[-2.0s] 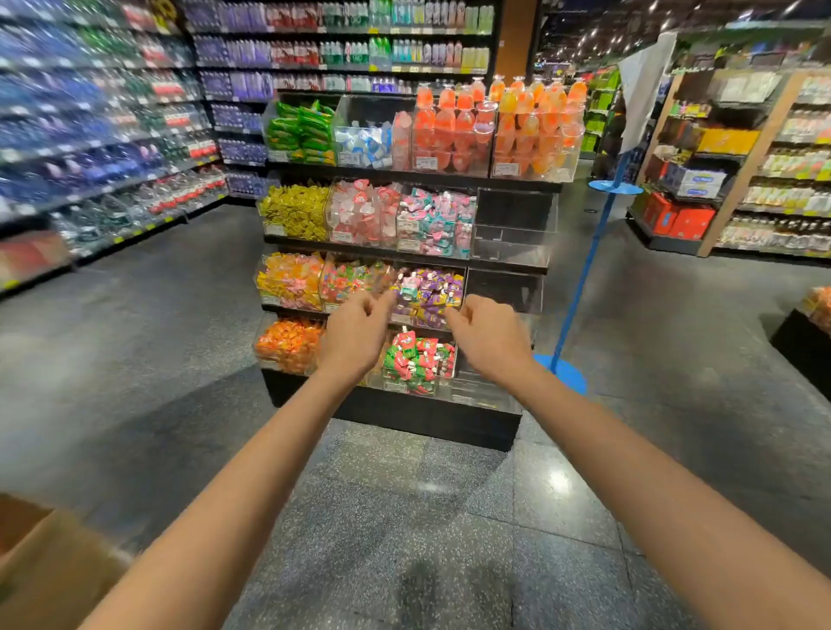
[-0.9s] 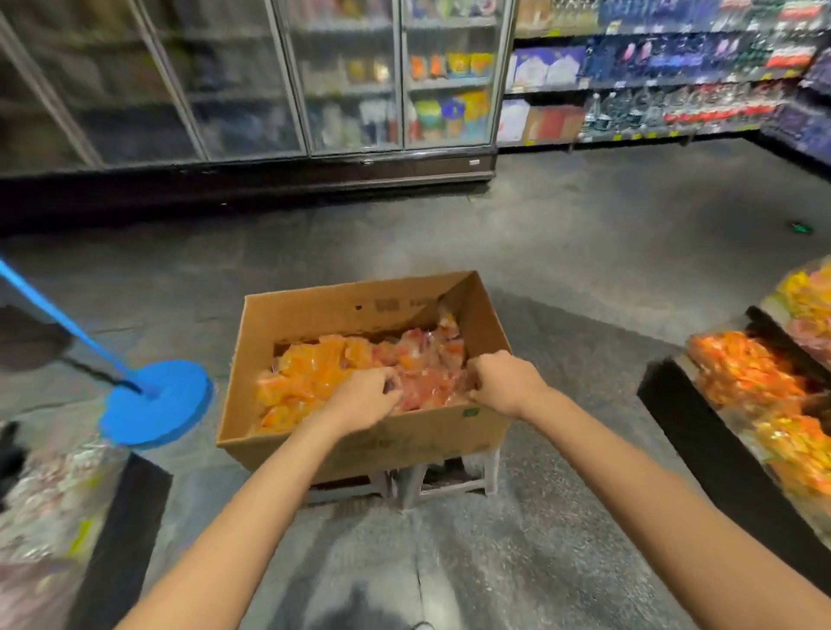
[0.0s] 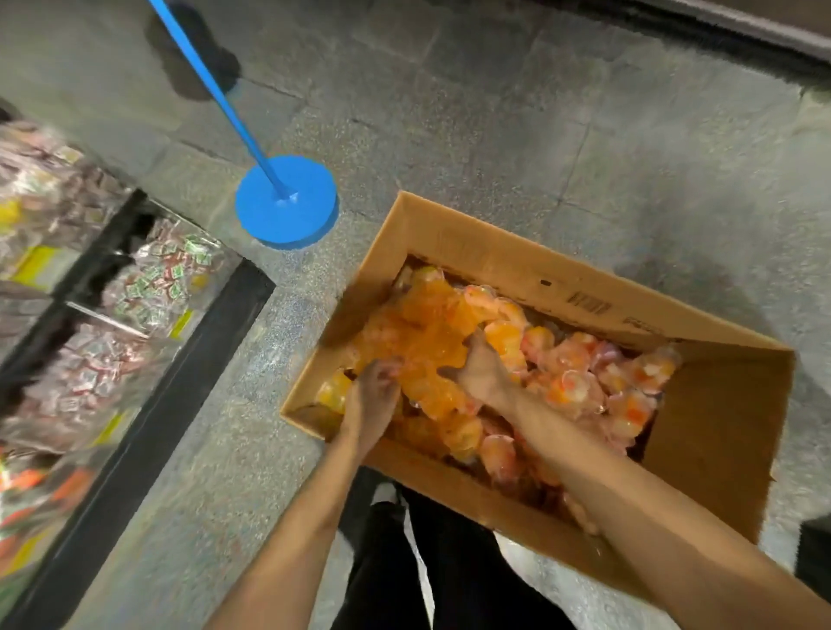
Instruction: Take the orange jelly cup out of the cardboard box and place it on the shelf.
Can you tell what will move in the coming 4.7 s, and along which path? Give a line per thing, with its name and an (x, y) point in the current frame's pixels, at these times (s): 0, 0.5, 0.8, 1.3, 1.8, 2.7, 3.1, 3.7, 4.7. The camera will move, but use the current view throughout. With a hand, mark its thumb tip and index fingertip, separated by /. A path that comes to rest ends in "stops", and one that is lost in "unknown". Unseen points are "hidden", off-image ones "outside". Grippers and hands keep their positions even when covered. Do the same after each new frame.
orange jelly cup: hidden (438, 350) (389, 384) (381, 380) (495, 425) hidden hidden outside outside
orange jelly cup: hidden hidden hidden (436, 378) (570, 427) hidden hidden outside outside
left hand: (395, 380)/(399, 368) (418, 370)/(394, 351) (423, 406)/(398, 362) (415, 400)/(384, 356) (511, 453)/(501, 379) unknown
right hand: (434, 370)/(468, 339) (425, 361)/(446, 360) (450, 413)/(449, 377) (430, 357)/(450, 378) (530, 446)/(585, 427) unknown

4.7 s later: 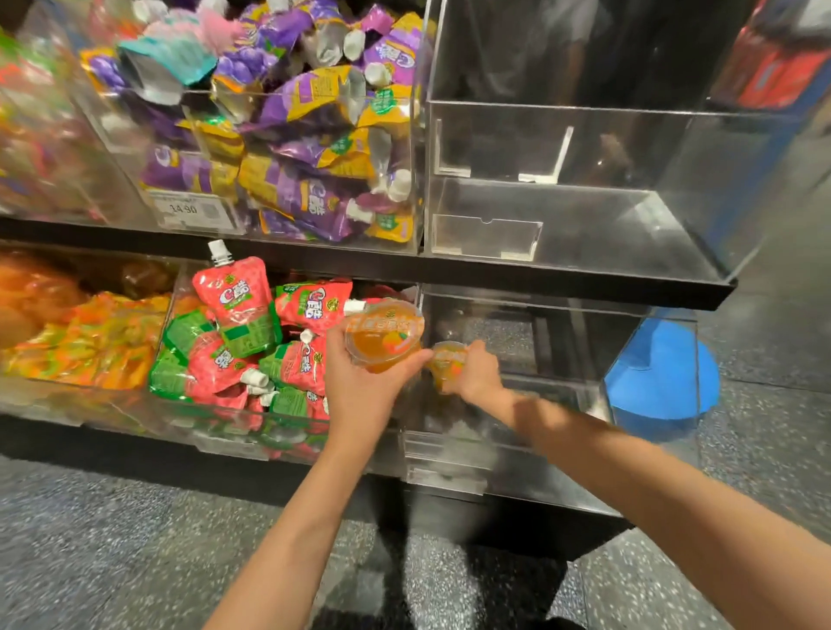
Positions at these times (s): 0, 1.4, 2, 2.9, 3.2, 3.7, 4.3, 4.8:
orange jelly cup: (383, 334) (496, 375) (494, 368) stops
left hand: (427, 355)/(374, 317) (437, 354)/(430, 324) (422, 351)/(424, 336) unknown
right hand: (436, 390)/(467, 358) (471, 394)/(503, 382) (476, 396)/(513, 377) unknown

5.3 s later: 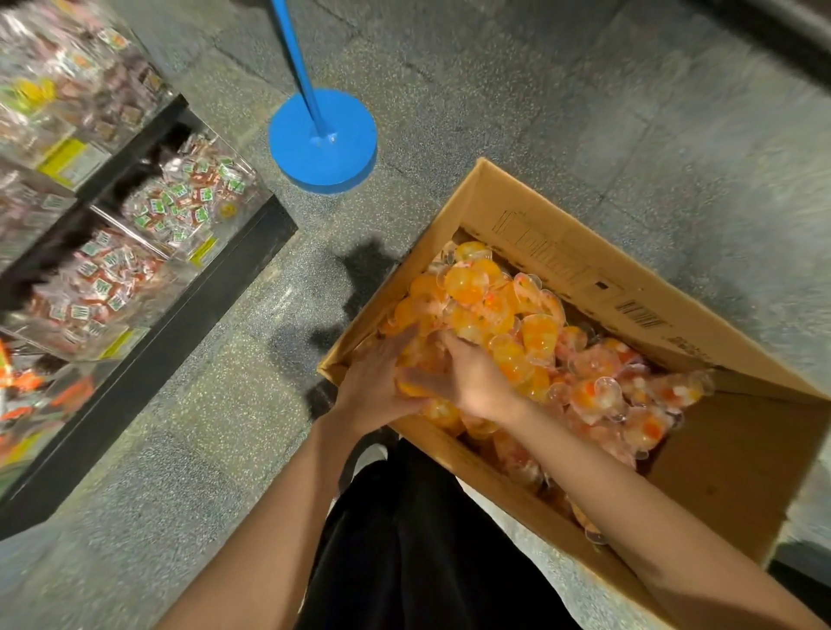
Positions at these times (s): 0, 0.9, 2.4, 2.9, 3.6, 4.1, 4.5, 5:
orange jelly cup: (423, 364) (400, 357) outside outside outside outside outside outside
orange jelly cup: hidden (461, 367) outside outside outside outside outside outside
left hand: (437, 397)/(414, 325) (437, 373)/(403, 333) outside outside outside outside outside outside
right hand: (428, 372)/(423, 352) (469, 372)/(468, 382) outside outside outside outside outside outside

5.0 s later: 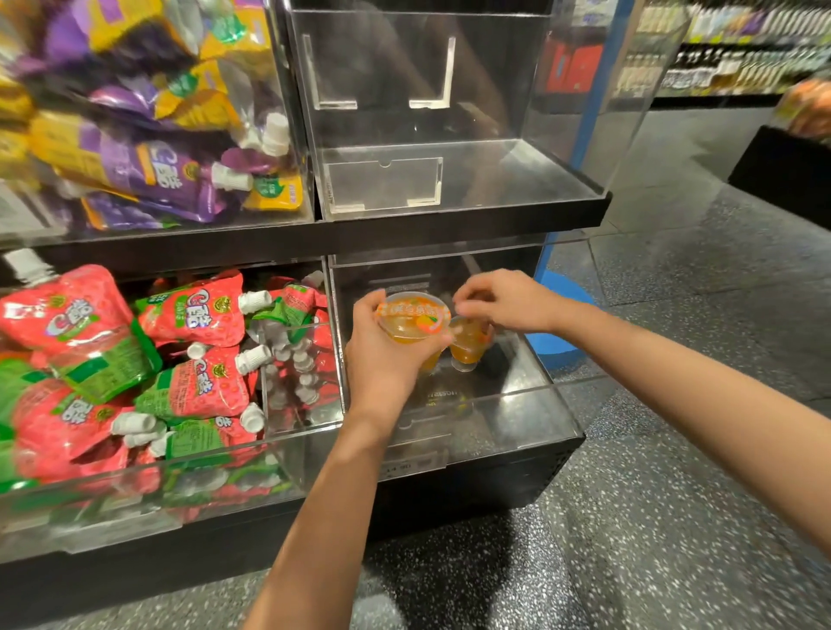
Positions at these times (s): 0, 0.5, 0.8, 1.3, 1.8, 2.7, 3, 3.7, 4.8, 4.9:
orange jelly cup: (414, 320) (505, 324) (520, 318) (510, 331) (509, 333) hidden hidden hidden hidden hidden
left hand: (454, 336)/(389, 287) (505, 364)/(447, 280) (421, 326)/(400, 298) (413, 331)/(406, 303) (419, 336)/(415, 310) unknown
right hand: (454, 311)/(453, 305) (517, 345)/(502, 297) (528, 344)/(512, 295) (513, 348)/(502, 305) (516, 347)/(498, 315) unknown

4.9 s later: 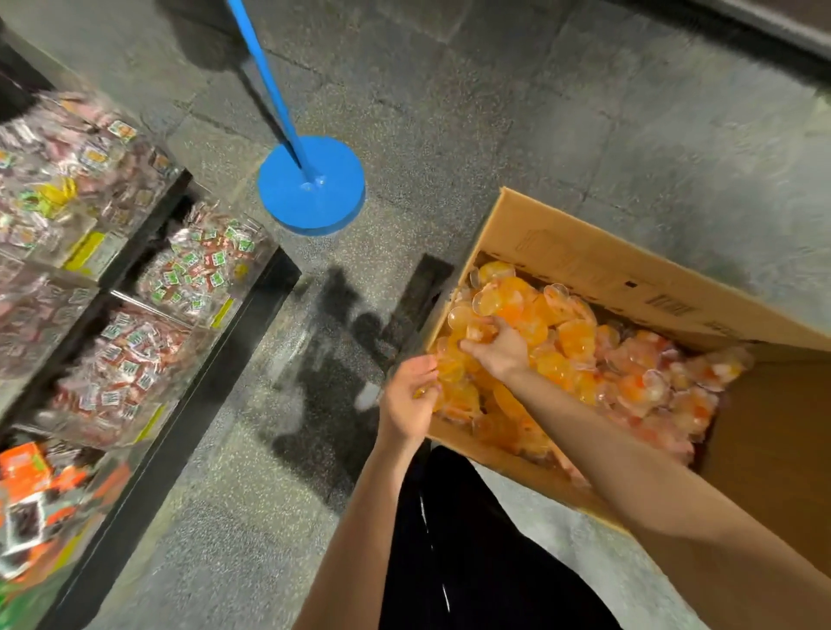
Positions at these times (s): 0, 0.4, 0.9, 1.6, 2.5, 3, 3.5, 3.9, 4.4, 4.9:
orange jelly cup: (478, 331) (480, 367) (478, 363) (489, 361) outside outside outside outside outside outside
orange jelly cup: hidden hidden (516, 292) (590, 334) outside outside hidden outside outside outside
left hand: (431, 393)/(430, 365) (512, 390)/(478, 367) (498, 373)/(479, 370) (524, 363)/(480, 353) outside outside outside outside outside outside
right hand: (458, 340)/(484, 320) (530, 310)/(501, 347) (492, 321)/(497, 273) (612, 345)/(585, 351) outside outside unknown

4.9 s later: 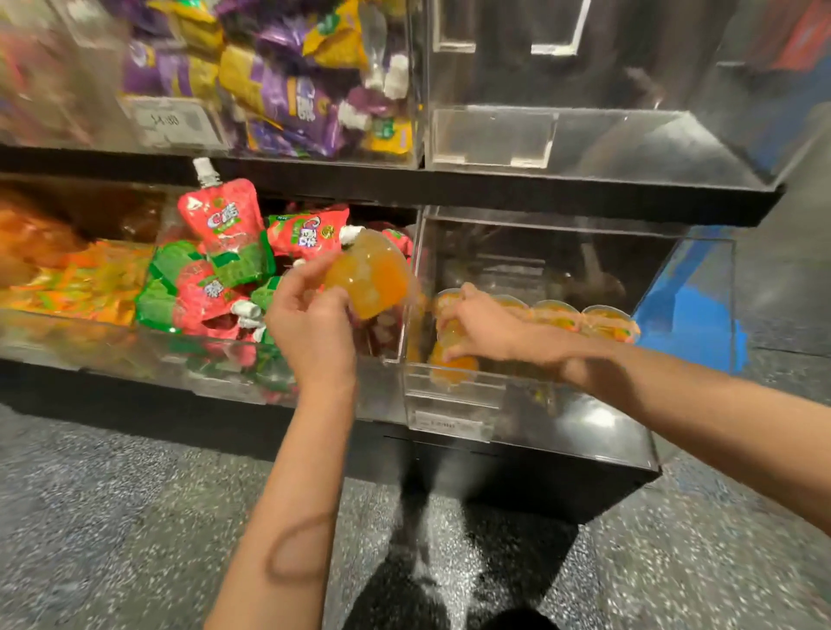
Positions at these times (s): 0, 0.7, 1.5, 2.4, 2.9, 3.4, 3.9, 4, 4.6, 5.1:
orange jelly cup: (369, 275) (465, 287) (507, 375) hidden hidden hidden hidden hidden hidden hidden
left hand: (344, 307)/(340, 256) (503, 319)/(449, 284) (432, 291)/(432, 264) (246, 156)/(264, 139) unknown
right hand: (440, 359)/(438, 331) (471, 282)/(442, 314) (508, 387)/(502, 356) (383, 168)/(400, 182) unknown

